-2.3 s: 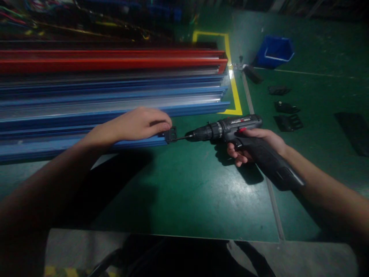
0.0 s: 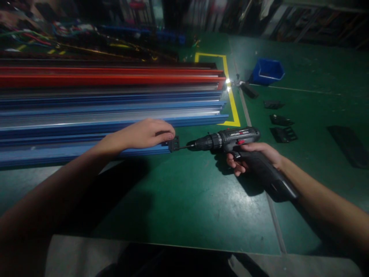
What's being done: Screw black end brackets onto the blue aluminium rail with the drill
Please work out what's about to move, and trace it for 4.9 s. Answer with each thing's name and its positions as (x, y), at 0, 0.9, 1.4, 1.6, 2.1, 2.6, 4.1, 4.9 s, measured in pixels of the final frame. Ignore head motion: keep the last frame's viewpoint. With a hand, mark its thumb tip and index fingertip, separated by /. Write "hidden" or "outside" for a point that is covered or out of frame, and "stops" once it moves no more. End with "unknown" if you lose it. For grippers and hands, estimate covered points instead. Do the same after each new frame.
right hand: (243, 147)/(231, 158) (246, 156)/(232, 161) (245, 157)/(232, 161) (244, 159)/(234, 163) (244, 159)/(236, 164) (244, 158)/(233, 164) (246, 155)/(232, 163) (243, 158)/(235, 164)

